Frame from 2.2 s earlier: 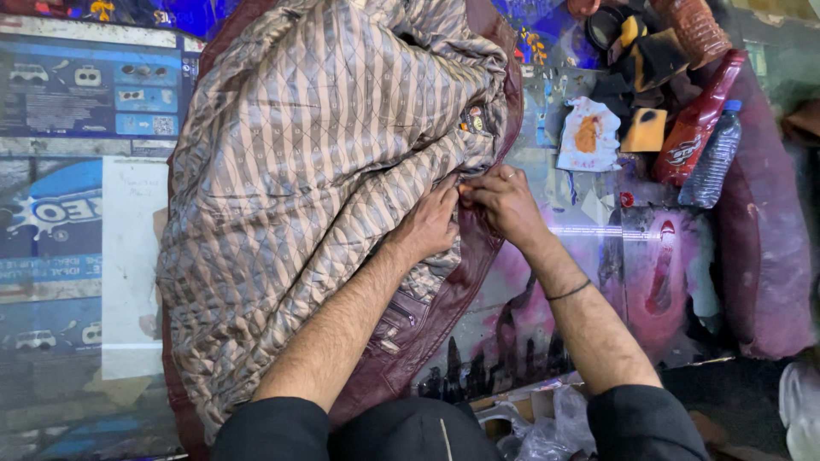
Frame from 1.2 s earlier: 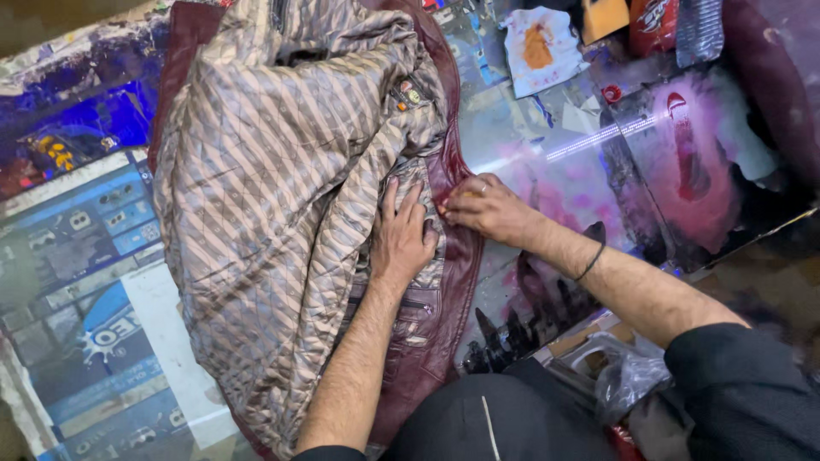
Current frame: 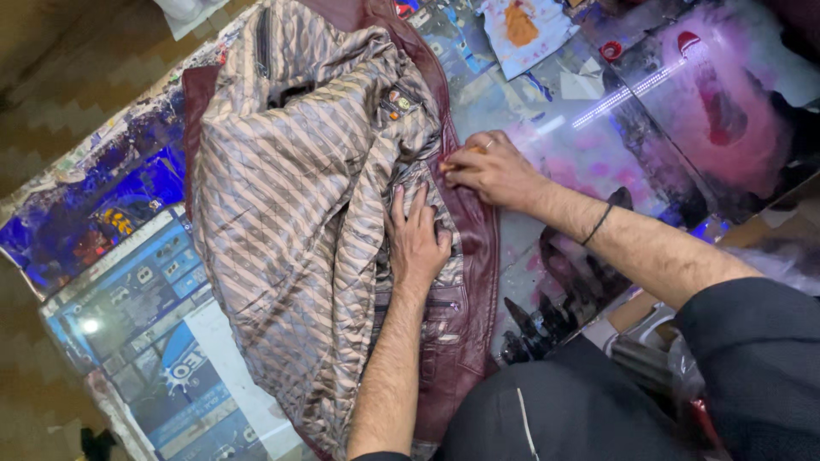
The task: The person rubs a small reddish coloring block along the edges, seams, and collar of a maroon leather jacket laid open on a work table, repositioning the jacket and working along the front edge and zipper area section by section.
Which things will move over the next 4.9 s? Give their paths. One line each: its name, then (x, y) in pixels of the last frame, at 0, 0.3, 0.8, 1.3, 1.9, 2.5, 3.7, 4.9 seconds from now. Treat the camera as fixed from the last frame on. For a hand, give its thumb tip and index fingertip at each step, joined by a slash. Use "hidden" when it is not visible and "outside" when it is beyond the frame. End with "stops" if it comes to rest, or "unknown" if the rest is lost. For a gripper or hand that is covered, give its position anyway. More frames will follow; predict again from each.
maroon leather jacket with striped lining: (336, 224) (339, 223) (340, 229) (345, 237) (341, 236) (341, 237) (324, 234) (356, 185)
small red-stained sponge block: (447, 170) (465, 192) (519, 186) (488, 202) (487, 227) (466, 196) (600, 126) (728, 111)
left hand: (445, 233)/(432, 213) (441, 230)/(432, 211) (423, 255)/(387, 240) (377, 253)/(380, 228) (446, 243)/(437, 209) (447, 242)/(430, 201) (442, 246)/(426, 217) (438, 249)/(423, 214)
right hand: (471, 188)/(452, 185) (488, 198)/(469, 192) (526, 209)/(515, 198) (508, 223)/(487, 212) (507, 234)/(484, 229) (481, 204)/(467, 200) (610, 150)/(608, 126) (739, 115)/(726, 101)

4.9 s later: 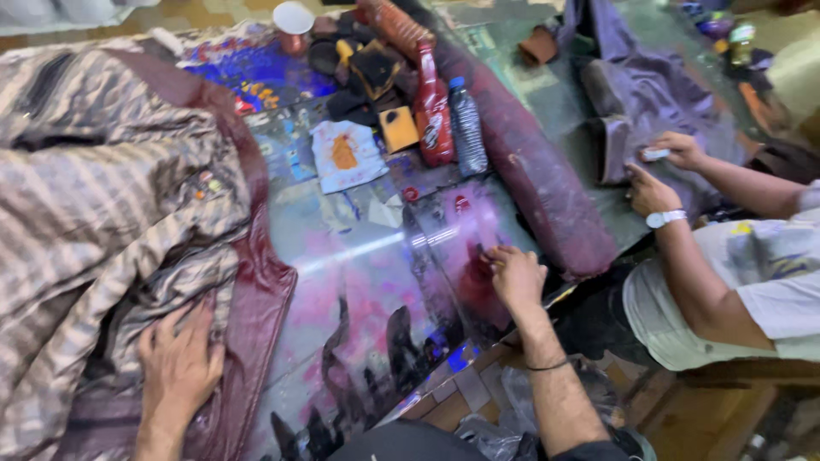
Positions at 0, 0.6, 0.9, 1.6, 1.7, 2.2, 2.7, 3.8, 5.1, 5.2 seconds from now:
maroon leather jacket with striped lining: (128, 256) (108, 250) (70, 311) (89, 311) (87, 314) (94, 318) (75, 326) (79, 309) (70, 308) (71, 308)
small red-stained sponge block: (487, 260) (455, 290) (355, 343) (367, 347) (361, 351) (293, 353) (292, 355) (260, 348) (273, 281) (254, 311)
left hand: (220, 343)/(210, 302) (222, 338)/(217, 300) (231, 341)/(226, 307) (204, 379)/(206, 345) (181, 396)/(163, 365) (159, 399)/(165, 371) (230, 387)/(243, 348) (250, 420)/(209, 341) (262, 402)/(212, 332) (261, 402)/(212, 331)
right hand: (493, 264)/(486, 252) (464, 296)/(475, 273) (378, 356)/(382, 321) (387, 363)/(388, 327) (376, 367)/(381, 333) (308, 361)/(326, 324) (306, 366)/(324, 324) (277, 358)/(257, 352) (278, 307)/(261, 297) (280, 321)/(261, 308)

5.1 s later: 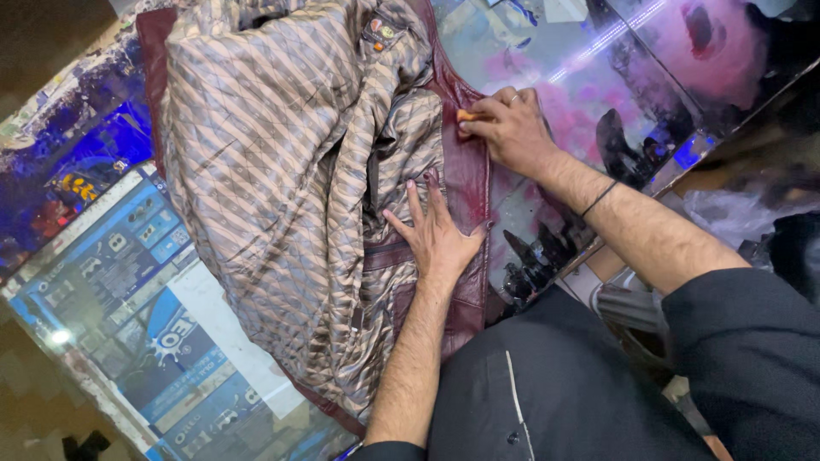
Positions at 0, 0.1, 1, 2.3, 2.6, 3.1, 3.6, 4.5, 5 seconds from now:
maroon leather jacket with striped lining: (320, 179) (321, 180) (328, 191) (339, 202) (338, 207) (344, 206) (344, 217) (346, 217) (346, 224)
small red-stained sponge block: (465, 119) (455, 153) (459, 156) (468, 184) (463, 198) (464, 203) (469, 218) (461, 268) (467, 243)
left hand: (485, 231)/(427, 178) (484, 232)/(428, 178) (481, 236)/(426, 184) (481, 261)/(431, 220) (483, 261)/(429, 218) (480, 265)/(447, 228) (477, 286)/(425, 241) (473, 304)/(439, 263) (476, 317)/(430, 266)
right hand: (476, 144)/(459, 137) (481, 157)/(461, 148) (473, 165)/(457, 160) (482, 211)/(463, 209) (482, 213)/(461, 211) (481, 214)/(466, 207) (481, 239)/(464, 237) (481, 266)/(462, 260) (485, 265)/(467, 264)

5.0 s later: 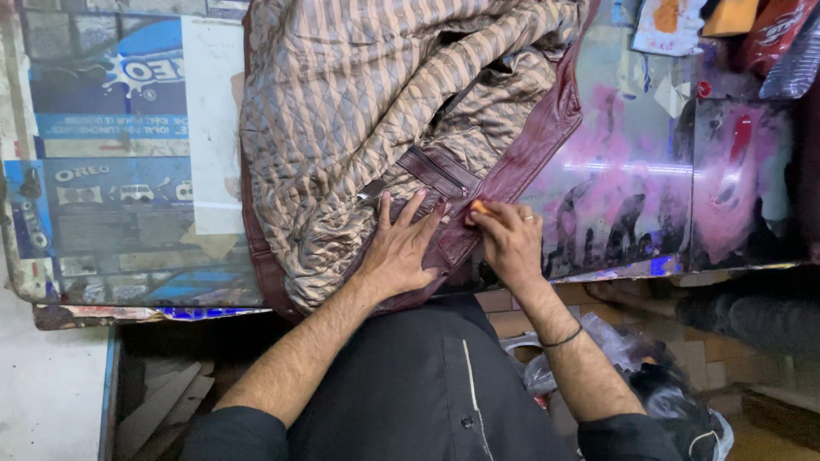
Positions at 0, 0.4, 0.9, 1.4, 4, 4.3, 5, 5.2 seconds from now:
maroon leather jacket with striped lining: (400, 113) (396, 116) (397, 117) (398, 110) hidden hidden (480, 39) (441, 34)
small red-stained sponge block: (478, 210) (492, 228) (474, 219) (472, 231) (704, 198) (684, 194) (584, 198) (611, 205)
left hand: (439, 274)/(442, 202) (425, 255)/(440, 210) stops
right hand: (476, 239)/(466, 226) (492, 253)/(486, 236) (473, 250)/(458, 239) (485, 246)/(470, 231) (710, 208)/(702, 200) (680, 209)/(698, 193) (596, 215)/(610, 192) (623, 217)/(637, 195)

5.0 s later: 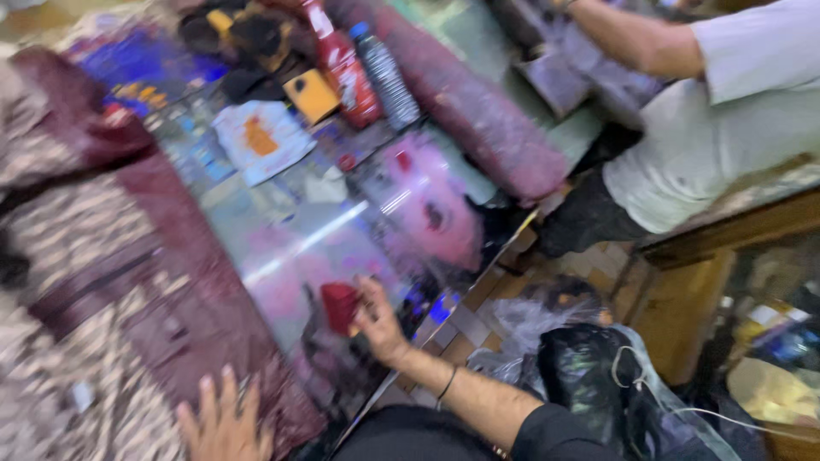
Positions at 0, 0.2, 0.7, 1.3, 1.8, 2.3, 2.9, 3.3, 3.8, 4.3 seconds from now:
maroon leather jacket with striped lining: (102, 282) (17, 342) (31, 360) (20, 365) (35, 363) (48, 362) (48, 361) (61, 359) (65, 353) (65, 344)
small red-stained sponge block: (338, 307) (363, 295) (337, 309) (308, 315) (304, 326) (296, 310) (325, 301) (254, 294) (226, 295) (230, 338)
left hand: (271, 412)/(252, 373) (244, 431)/(226, 404) (178, 401)/(127, 383) (139, 413)/(120, 389) (140, 410)/(149, 381) (135, 396)/(139, 372) (276, 361)/(228, 336) (283, 361)/(209, 352) stops
right hand: (356, 316)/(358, 280) (375, 302)/(379, 267) (355, 318)/(320, 304) (321, 336)/(309, 293) (306, 349)/(303, 293) (306, 322)/(296, 282) (335, 307)/(318, 283) (283, 306)/(264, 304) (258, 314)/(233, 318) (243, 331)/(221, 330)

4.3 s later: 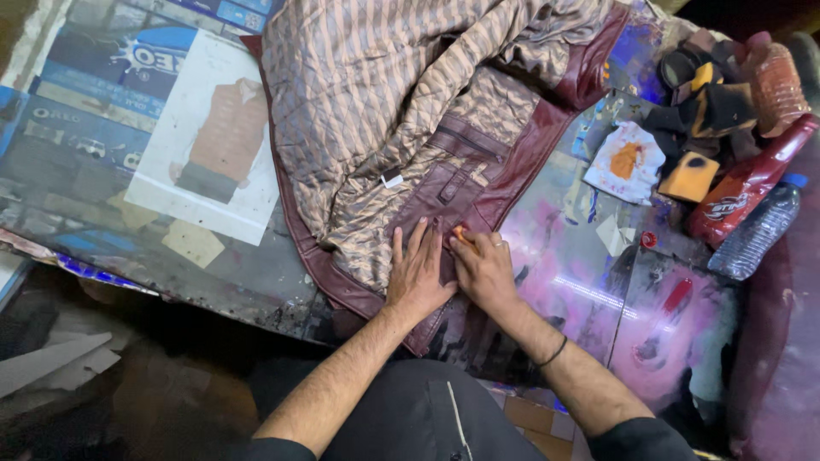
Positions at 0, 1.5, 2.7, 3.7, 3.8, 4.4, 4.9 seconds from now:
maroon leather jacket with striped lining: (410, 134) (412, 135) (410, 144) (407, 148) (404, 148) (399, 163) (400, 162)
small red-stained sponge block: (459, 234) (466, 232) (445, 287) (435, 268) (423, 280) (408, 309) (414, 307)
left hand: (456, 285)/(437, 227) (435, 309)/(417, 249) (404, 291)/(411, 250) (391, 283)/(415, 253) (391, 284)/(412, 256) (373, 298)/(417, 269) (372, 298)/(414, 263)
right hand: (467, 240)/(464, 225) (461, 256)/(459, 244) (469, 299)/(451, 282) (431, 299)/(422, 285) (431, 302)/(423, 286) (412, 327)/(404, 311) (419, 333)/(401, 319)

